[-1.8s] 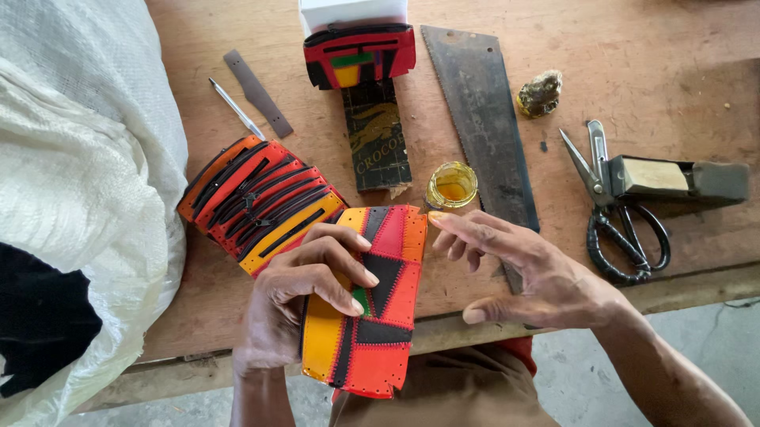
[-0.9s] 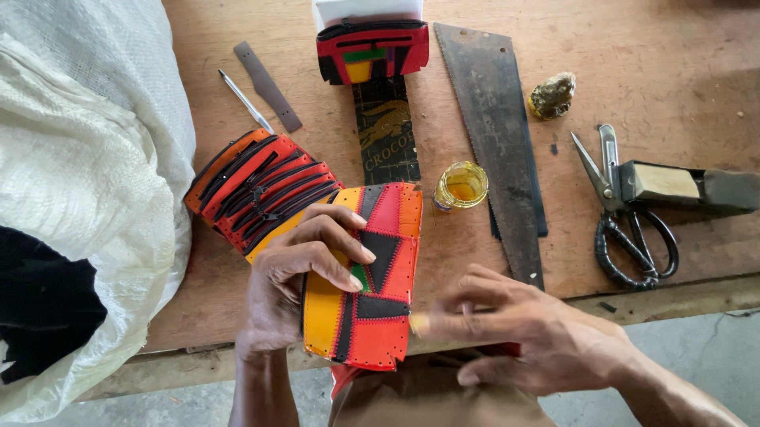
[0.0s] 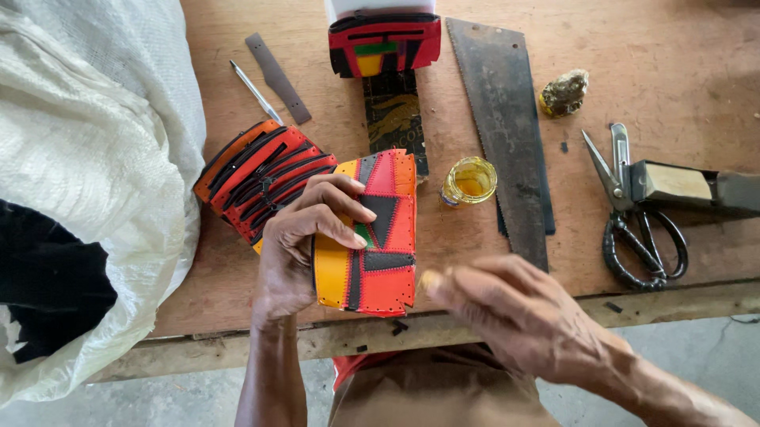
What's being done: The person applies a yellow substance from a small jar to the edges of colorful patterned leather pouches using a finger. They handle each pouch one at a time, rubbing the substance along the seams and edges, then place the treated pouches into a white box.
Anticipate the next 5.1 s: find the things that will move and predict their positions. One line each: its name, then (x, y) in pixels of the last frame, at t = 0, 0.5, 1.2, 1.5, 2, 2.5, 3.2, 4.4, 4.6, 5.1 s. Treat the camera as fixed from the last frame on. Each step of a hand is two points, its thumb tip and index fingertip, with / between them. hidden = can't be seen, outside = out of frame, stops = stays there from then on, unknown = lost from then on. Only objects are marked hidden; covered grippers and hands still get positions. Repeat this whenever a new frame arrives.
patchwork leather pouch with yellow band and brown corner: (366, 235) (368, 233) (364, 226) (355, 238) (329, 216) (361, 216) (382, 208) (378, 205) (376, 202) (368, 202)
left hand: (374, 270)/(358, 247) (378, 272)/(361, 246) (378, 264)/(360, 238) (317, 289)/(336, 250) (315, 244)/(331, 216) (355, 237)/(350, 207) (397, 223)/(387, 190) (397, 220)/(385, 186) (398, 219)/(385, 186) (391, 217)/(377, 190)
right hand: (460, 313)/(425, 282) (454, 291)/(421, 258) (443, 312)/(421, 260) (467, 292)/(458, 233) (489, 231)/(466, 192) (499, 238)/(509, 205) (469, 304)/(457, 196) (482, 250)/(444, 231) (490, 248)/(436, 231) (468, 256)/(441, 228)

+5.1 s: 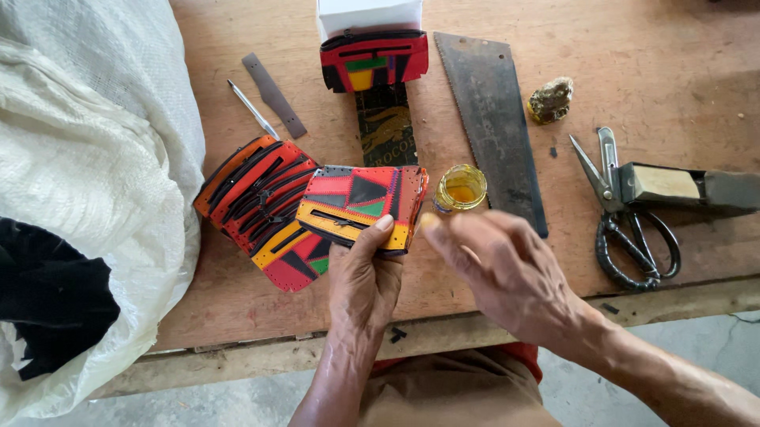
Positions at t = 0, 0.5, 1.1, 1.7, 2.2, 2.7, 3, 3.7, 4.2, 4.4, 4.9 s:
patchwork leather pouch with yellow band and brown corner: (360, 209) (362, 213) (359, 209) (366, 218) (379, 215) (371, 208) (367, 207) (367, 201) (370, 201) (365, 203) (363, 202)
left hand: (382, 223)/(369, 197) (387, 229)/(372, 198) (376, 228)/(362, 198) (371, 230)/(366, 209) (391, 224)/(380, 205) (383, 211)/(376, 192) (382, 211)/(373, 192) (392, 220)/(379, 201) (393, 221)/(384, 203) (391, 221)/(380, 201) (386, 218)/(375, 198)
right hand: (457, 257)/(427, 230) (444, 266)/(433, 196) (480, 248)/(470, 206) (492, 224)/(476, 182) (483, 295)/(469, 200) (478, 265)/(432, 252) (480, 264)/(429, 253) (482, 241)/(469, 201) (483, 244)/(469, 204) (483, 235)/(457, 209) (498, 234)/(445, 227)

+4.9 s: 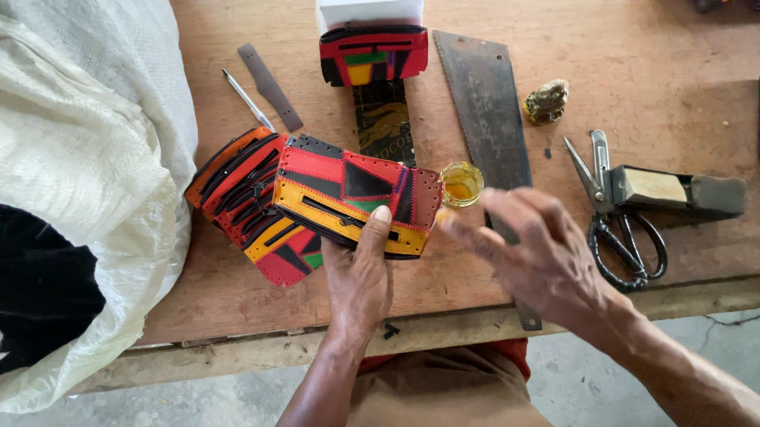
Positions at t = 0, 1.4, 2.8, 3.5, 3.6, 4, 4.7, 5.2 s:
patchwork leather pouch with yellow band and brown corner: (357, 196) (356, 194) (326, 259) (317, 251) (314, 246) (310, 241) (308, 234) (295, 175)
left hand: (380, 213)/(369, 193) (364, 220)/(356, 198) (332, 202)/(336, 226) (318, 198)/(323, 218) (312, 196)/(320, 214) (307, 192)/(315, 211) (301, 185)/(314, 204) (271, 155)/(282, 147)
right hand: (492, 231)/(441, 222) (485, 225)/(479, 191) (448, 312)/(425, 246) (436, 321)/(416, 252) (435, 309)/(409, 275) (442, 303)/(410, 283) (443, 308)/(409, 281) (448, 313)/(404, 299)

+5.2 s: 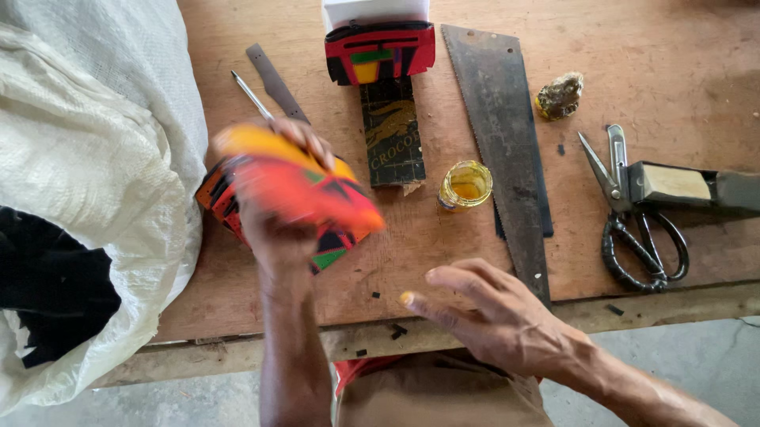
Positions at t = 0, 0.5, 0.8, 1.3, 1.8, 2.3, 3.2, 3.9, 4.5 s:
patchwork leather pouch with yellow band and brown corner: (299, 180) (398, 59) (407, 56) (404, 57) (389, 57) (389, 57) (416, 157) (413, 165) (348, 180)
left hand: (275, 160)/(287, 152) (393, 41)/(393, 27) (398, 44)/(395, 29) (395, 49)/(395, 31) (348, 108)/(349, 94) (381, 134)/(372, 80) (383, 161)/(380, 141) (367, 179)/(370, 171) (359, 214)/(337, 176)
right hand: (455, 317)/(410, 303) (469, 311)/(434, 285) (474, 307)/(447, 279) (472, 302)/(448, 274) (448, 297)/(430, 268) (434, 297)/(418, 266) (487, 254)/(519, 140) (598, 234)/(544, 166) (478, 241)/(462, 206)

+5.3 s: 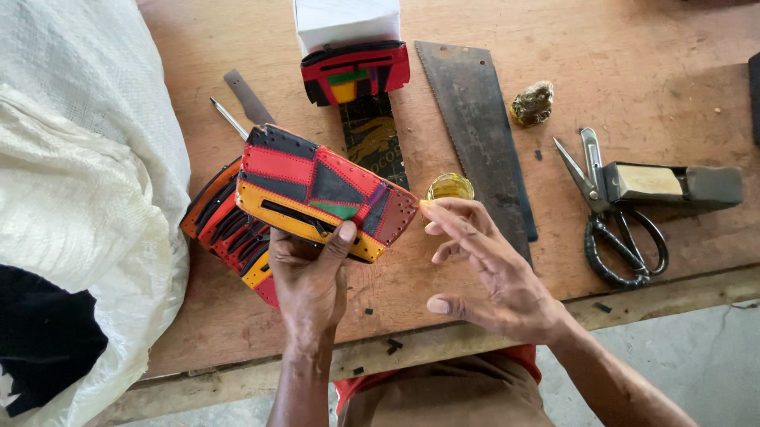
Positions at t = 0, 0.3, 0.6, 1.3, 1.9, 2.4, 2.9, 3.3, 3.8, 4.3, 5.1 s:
patchwork leather pouch with yellow band and brown corner: (323, 193) (324, 198) (329, 207) (361, 255) (388, 56) (380, 72) (375, 77) (361, 77) stops
patchwork leather pouch with yellow band and orange corner: (261, 280) (261, 280) (261, 280) (261, 280) (261, 280) (261, 280) (261, 280) (261, 280) (304, 254) (325, 281) (289, 323)
red patchwork leather pouch with green square: hidden hidden hidden hidden hidden hidden hidden hidden (286, 233) (331, 237) (290, 267)
left hand: (346, 229)/(314, 197) (353, 234)/(320, 206) (358, 234)/(339, 218) (372, 253)/(354, 231) (352, 39)/(356, 21) (360, 57)/(361, 44) (356, 68)/(354, 46) (328, 62)/(337, 39) (343, 245)/(333, 218) (341, 264)/(332, 245) (286, 264)/(291, 270)
right hand: (432, 308)/(428, 205) (434, 296)/(426, 219) (434, 271)/(429, 217) (501, 261)/(428, 217) (495, 280)/(463, 253) (508, 274)/(483, 255) (507, 271)/(481, 254) (507, 279)/(482, 256) (452, 290)/(446, 252) (378, 292)/(383, 201) (347, 234)/(358, 176)

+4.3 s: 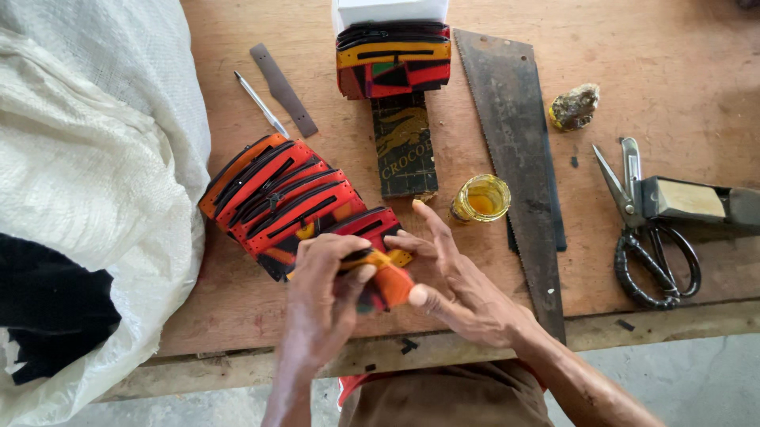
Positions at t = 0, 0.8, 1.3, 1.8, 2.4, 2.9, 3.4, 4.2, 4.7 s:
patchwork leather pouch with yellow band and orange corner: (374, 282) (329, 322) (409, 285) (413, 277) (423, 276) (446, 275) (452, 277) (441, 268) (435, 262)
red patchwork leather pouch with green square: (362, 232) (320, 261) stops
left hand: (370, 261)/(363, 241) (313, 257)/(316, 263) (416, 275)/(399, 220) (419, 271)/(405, 227) (420, 271)/(410, 220) (428, 267)/(429, 214) (436, 268)/(432, 215) (417, 260)/(419, 201) (421, 255)/(419, 201)
right hand: (406, 293)/(418, 200) (376, 231)/(394, 172) (484, 271)/(459, 203) (491, 251)/(477, 199) (518, 251)/(497, 197) (533, 319)/(533, 238) (481, 326)/(461, 265) (485, 302)/(446, 280) (476, 310)/(433, 279)

